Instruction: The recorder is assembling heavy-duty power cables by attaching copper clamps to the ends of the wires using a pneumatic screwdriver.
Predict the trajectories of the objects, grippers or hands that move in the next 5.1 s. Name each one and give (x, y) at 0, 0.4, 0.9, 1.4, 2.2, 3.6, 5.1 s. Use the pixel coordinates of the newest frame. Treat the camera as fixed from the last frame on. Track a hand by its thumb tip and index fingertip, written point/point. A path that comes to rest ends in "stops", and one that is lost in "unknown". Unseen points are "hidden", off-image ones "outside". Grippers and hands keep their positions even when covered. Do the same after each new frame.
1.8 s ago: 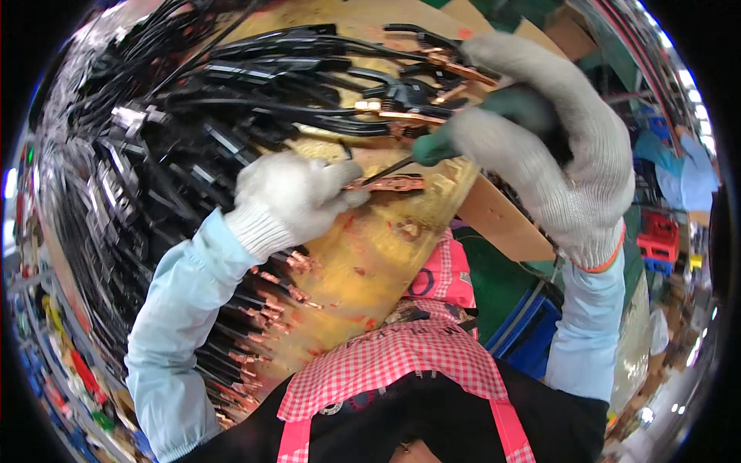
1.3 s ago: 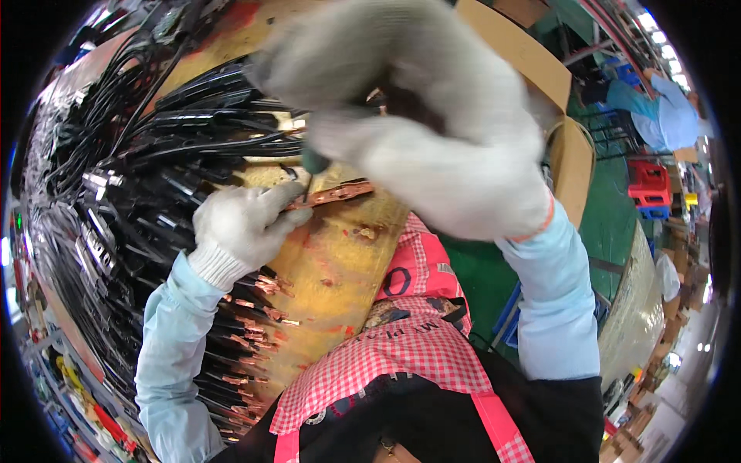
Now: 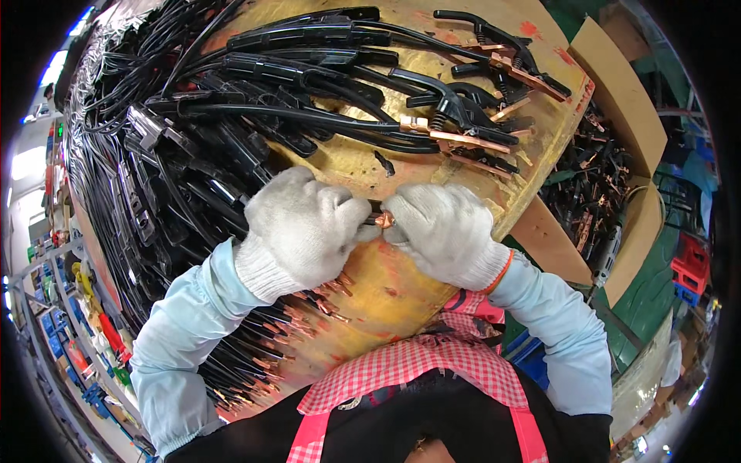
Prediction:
silver pneumatic screwdriver: (607, 255) (607, 255) (612, 237) (610, 224) (576, 252) (589, 245) hidden
copper clamp with black lever: (391, 219) (387, 219) (422, 216) (418, 203) (415, 200) (423, 205) (457, 165)
black cable with handle sleeve: (245, 156) (254, 152) (251, 151) (247, 150) (251, 150) (256, 143) (295, 130)
left hand: (354, 236)/(346, 219) (356, 240)/(346, 220) (386, 233)/(386, 194) (376, 211)/(374, 191) (389, 215)/(376, 191) (392, 200)/(388, 174) (266, 115)/(261, 103)
right hand: (384, 235)/(396, 216) (391, 233)/(393, 211) (599, 242)/(618, 239) (636, 208)/(623, 174) (579, 222)/(570, 135) (583, 216)/(575, 163) (610, 197)/(616, 192)

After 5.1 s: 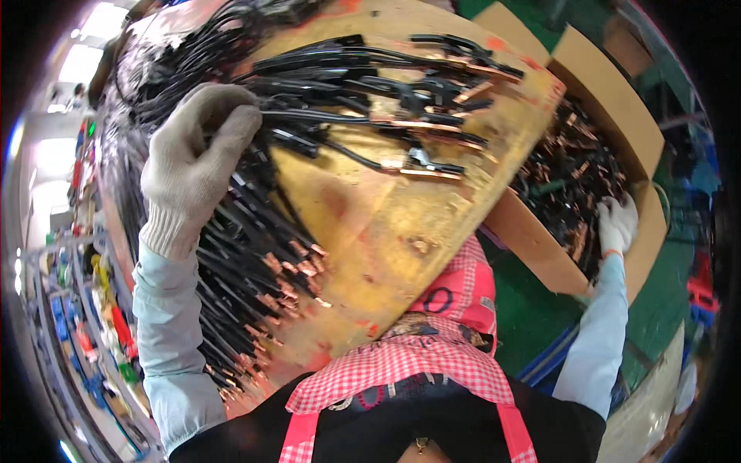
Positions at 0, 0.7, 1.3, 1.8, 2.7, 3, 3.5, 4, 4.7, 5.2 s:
silver pneumatic screwdriver: hidden (605, 236) (605, 236) (605, 236) (605, 236) (605, 236) (614, 235) (614, 224) (381, 180) (382, 207)
copper clamp with black lever: hidden (440, 230) (388, 227) (373, 226) (361, 227) (359, 228) (382, 226) (382, 211) (390, 212) (390, 214)
left hand: (263, 123)/(261, 116) (309, 234)/(313, 224) (350, 222)/(356, 213) (351, 229)/(352, 226) (326, 240)/(330, 229) (332, 241)/(332, 229) (353, 238)/(357, 209) (359, 224)/(359, 195) (366, 229)/(355, 214) (368, 227)/(356, 216)
right hand: (607, 203)/(614, 198) (439, 242)/(442, 211) (378, 239)/(386, 219) (374, 239)/(378, 222) (361, 236)/(369, 219) (359, 241)/(363, 215) (598, 239)/(622, 240) (642, 199)/(630, 179) (429, 157)/(435, 94) (403, 188)/(420, 133)

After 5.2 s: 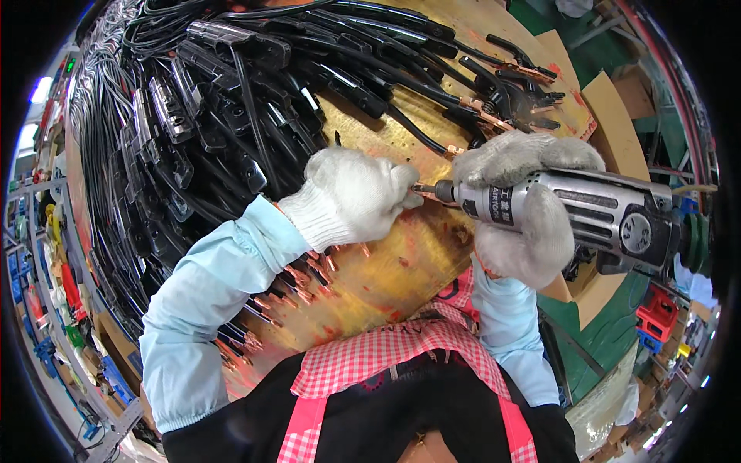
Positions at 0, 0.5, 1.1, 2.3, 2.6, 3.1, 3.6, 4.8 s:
silver pneumatic screwdriver: (562, 208) (607, 236) (586, 263) stops
copper clamp with black lever: (433, 194) (466, 162) (510, 157) (495, 165) stops
copper clamp with black lever: hidden hidden hidden (495, 217) (468, 220) (452, 203) (428, 190) (402, 183)
black cable with handle sleeve: (289, 122) (301, 97) (404, 85) (381, 108) stops
black cable with handle sleeve: hidden hidden hidden (297, 99) (283, 110) (275, 91) stops
left hand: (407, 203)/(391, 188) (411, 150)/(412, 136) (453, 177)/(480, 146) (336, 199)/(320, 182) (341, 179)/(353, 168) (393, 177)/(398, 159) (398, 188)/(401, 180) (369, 184)/(371, 178)
right hand: (531, 187)/(549, 143) (604, 214)/(604, 207) (541, 187)/(546, 183) (503, 224)/(509, 198) (457, 228)/(469, 200) (443, 213)/(457, 191) (414, 201)/(428, 177) (398, 196)/(406, 177)

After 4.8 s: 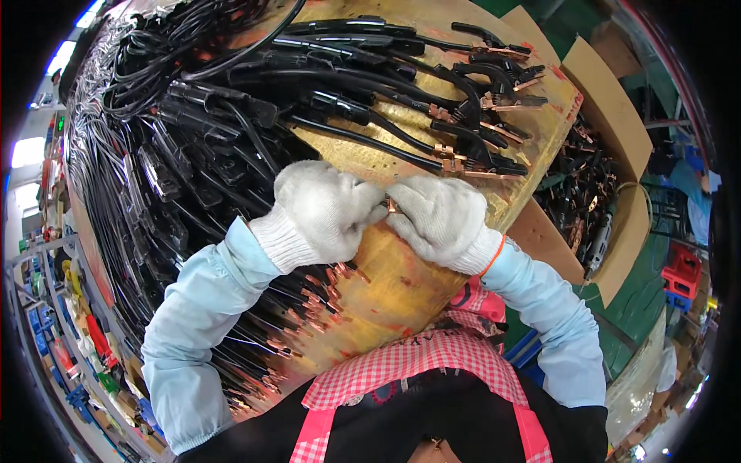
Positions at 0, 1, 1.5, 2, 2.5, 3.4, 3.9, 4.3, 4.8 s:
silver pneumatic screwdriver: (600, 243) (615, 235) (593, 204) (546, 199) (561, 222) (595, 239) stops
copper clamp with black lever: (393, 205) (431, 204) (416, 193) (421, 196) (426, 197) (468, 160) (479, 168) stops
copper clamp with black lever: hidden hidden hidden hidden hidden hidden (592, 162) (632, 212) (435, 222)
black cable with handle sleeve: (255, 139) (267, 143) (257, 137) (266, 146) (268, 143) (323, 104) (372, 149) stops
black cable with handle sleeve: hidden hidden hidden hidden hidden hidden (317, 151) (270, 158) (262, 126)
left hand: (360, 212)/(360, 206) (397, 215)/(393, 190) (379, 206)/(381, 189) (394, 212)/(380, 198) (392, 208)/(382, 198) (423, 158)/(433, 121) (382, 308)/(399, 290) (328, 169)/(335, 167) (372, 195)/(380, 181)
right hand: (389, 219)/(394, 199) (604, 229)/(608, 230) (566, 186)/(562, 128) (514, 188)/(515, 113) (483, 187)/(526, 132) (551, 173)/(563, 159) (607, 166)/(609, 148) (629, 215)/(627, 196) (428, 240)/(439, 213)

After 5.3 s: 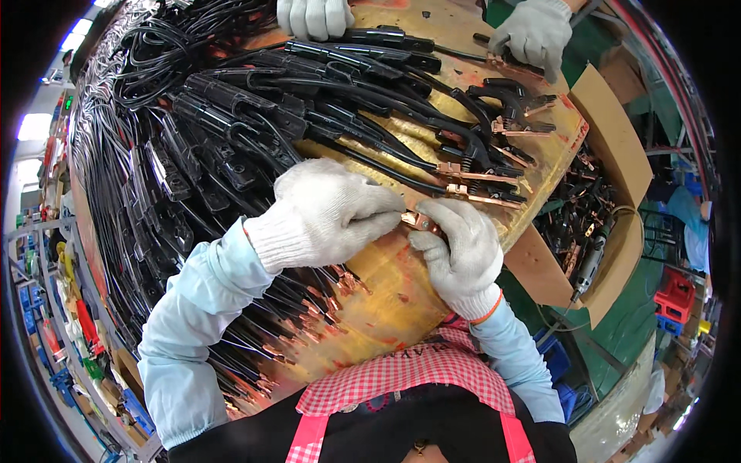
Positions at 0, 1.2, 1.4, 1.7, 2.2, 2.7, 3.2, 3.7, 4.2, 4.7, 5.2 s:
silver pneumatic screwdriver: (591, 262) (591, 262) (591, 262) (591, 262) (591, 262) (591, 262) (594, 252) (609, 255) (571, 228) (556, 239) (599, 229)
copper clamp with black lever: (419, 220) (403, 219) (396, 222) (396, 214) (390, 214) (392, 214) (427, 227) (425, 216) (430, 213) (433, 210) (432, 206)
black cable with handle sleeve: (276, 139) (276, 139) (275, 142) (270, 132) (274, 134) (278, 132) (283, 139) (287, 140) (294, 145) (298, 150) (288, 146)
left hand: (385, 221)/(389, 209) (381, 219)/(374, 212) (380, 223)/(373, 217) (381, 217)/(373, 211) (346, 216)/(338, 211) (359, 215)/(349, 210) (389, 231)/(381, 203) (395, 223)/(387, 197) (403, 223)/(384, 209) (404, 222)/(388, 212) (399, 208)/(390, 198)
right hand: (409, 238)/(423, 207) (404, 238)/(405, 210) (400, 238)/(398, 212) (394, 233)/(399, 210) (390, 232)/(397, 211) (393, 230)/(398, 215) (581, 252)/(603, 252) (637, 237)/(632, 226) (523, 197)/(524, 181) (515, 214)/(519, 159) (588, 198)/(582, 161)

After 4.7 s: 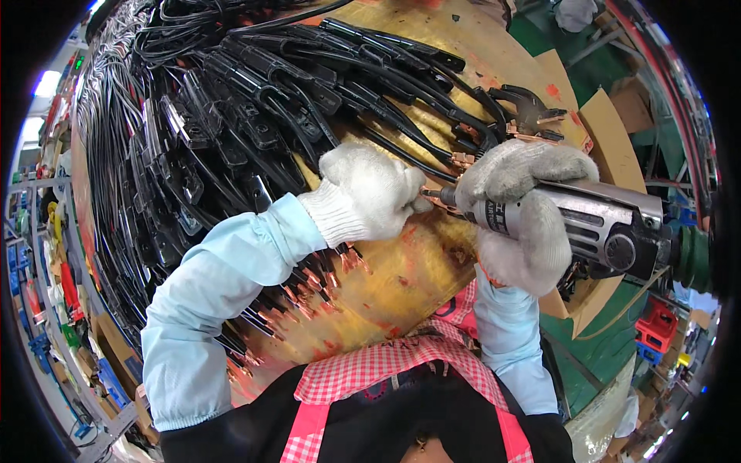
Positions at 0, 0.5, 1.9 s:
silver pneumatic screwdriver: (567, 220) (606, 233) (589, 259)
copper clamp with black lever: (440, 199) (440, 195) (491, 186)
black cable with handle sleeve: (318, 122) (311, 116) (394, 152)
left hand: (412, 206)/(396, 195) (408, 193)/(400, 182) (362, 239)/(375, 224)
right hand: (532, 195)/(538, 150) (592, 197)/(588, 166) (566, 197)/(555, 186)

